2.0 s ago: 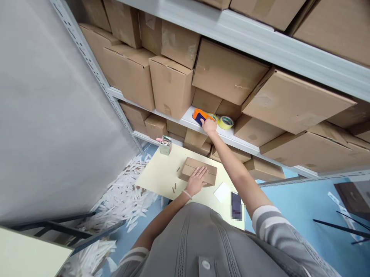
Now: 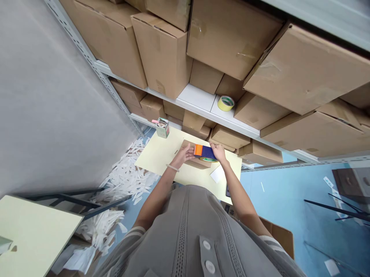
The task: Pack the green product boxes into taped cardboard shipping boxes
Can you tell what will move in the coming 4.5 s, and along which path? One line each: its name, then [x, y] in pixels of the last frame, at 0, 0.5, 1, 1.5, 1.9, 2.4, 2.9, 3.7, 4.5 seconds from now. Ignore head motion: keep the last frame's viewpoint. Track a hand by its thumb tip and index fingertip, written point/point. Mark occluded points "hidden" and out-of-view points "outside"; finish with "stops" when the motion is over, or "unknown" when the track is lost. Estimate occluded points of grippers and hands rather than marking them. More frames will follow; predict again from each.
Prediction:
orange and blue tape dispenser: [205, 152] [205, 153] [205, 153] [205, 153] [200, 152] [203, 150] [202, 149] [199, 149] [227, 163]
left hand: [192, 145]/[195, 150] [194, 150]/[194, 150] [195, 149]/[195, 150] [192, 145]/[195, 150] [192, 147]/[189, 148] [177, 141]/[173, 143] [182, 148]/[180, 150] [187, 161]/[195, 143] [184, 160]/[194, 143]
right hand: [211, 143]/[216, 152] [211, 143]/[216, 152] [211, 142]/[216, 152] [211, 143]/[216, 152] [206, 143]/[210, 153] [209, 141]/[212, 151] [208, 142]/[210, 152] [206, 141]/[207, 151] [233, 156]/[236, 162]

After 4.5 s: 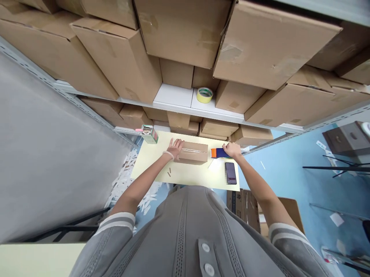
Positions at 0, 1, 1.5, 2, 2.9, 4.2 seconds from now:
orange and blue tape dispenser: [221, 153] [231, 161] [195, 105] [180, 97] stops
small cardboard shipping box: [192, 153] [192, 153] [190, 153] [190, 153] [189, 152] [200, 154]
right hand: [224, 145]/[228, 150] [234, 151]/[233, 159] [196, 106]/[202, 110] [176, 100]/[183, 98] [206, 148]/[208, 147] [221, 158]/[218, 162]

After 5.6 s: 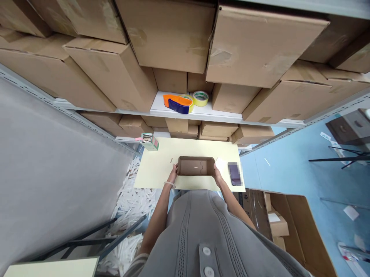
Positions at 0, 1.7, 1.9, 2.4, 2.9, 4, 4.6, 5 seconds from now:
small cardboard shipping box: [196, 166] outside outside outside outside outside outside outside
left hand: [174, 162]/[182, 162] outside outside unknown
right hand: [214, 163]/[208, 165] outside outside outside outside outside outside outside

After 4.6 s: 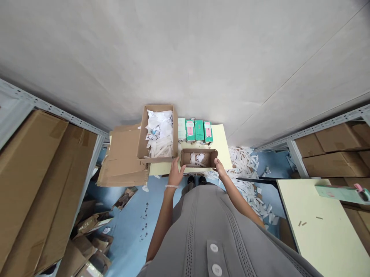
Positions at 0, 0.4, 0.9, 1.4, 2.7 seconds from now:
small cardboard shipping box: [199, 159] [200, 164] [241, 180] [320, 252] outside
handful of white paper scraps: [198, 159] [199, 162] [244, 179] [318, 247] outside
left hand: [185, 165]/[180, 157] [186, 166]/[182, 159] [228, 178]/[222, 166] [308, 237]/[298, 216] outside/[368, 237]
right hand: [215, 158]/[213, 157] [219, 164]/[217, 162] [267, 194]/[263, 185] outside/[337, 273] outside

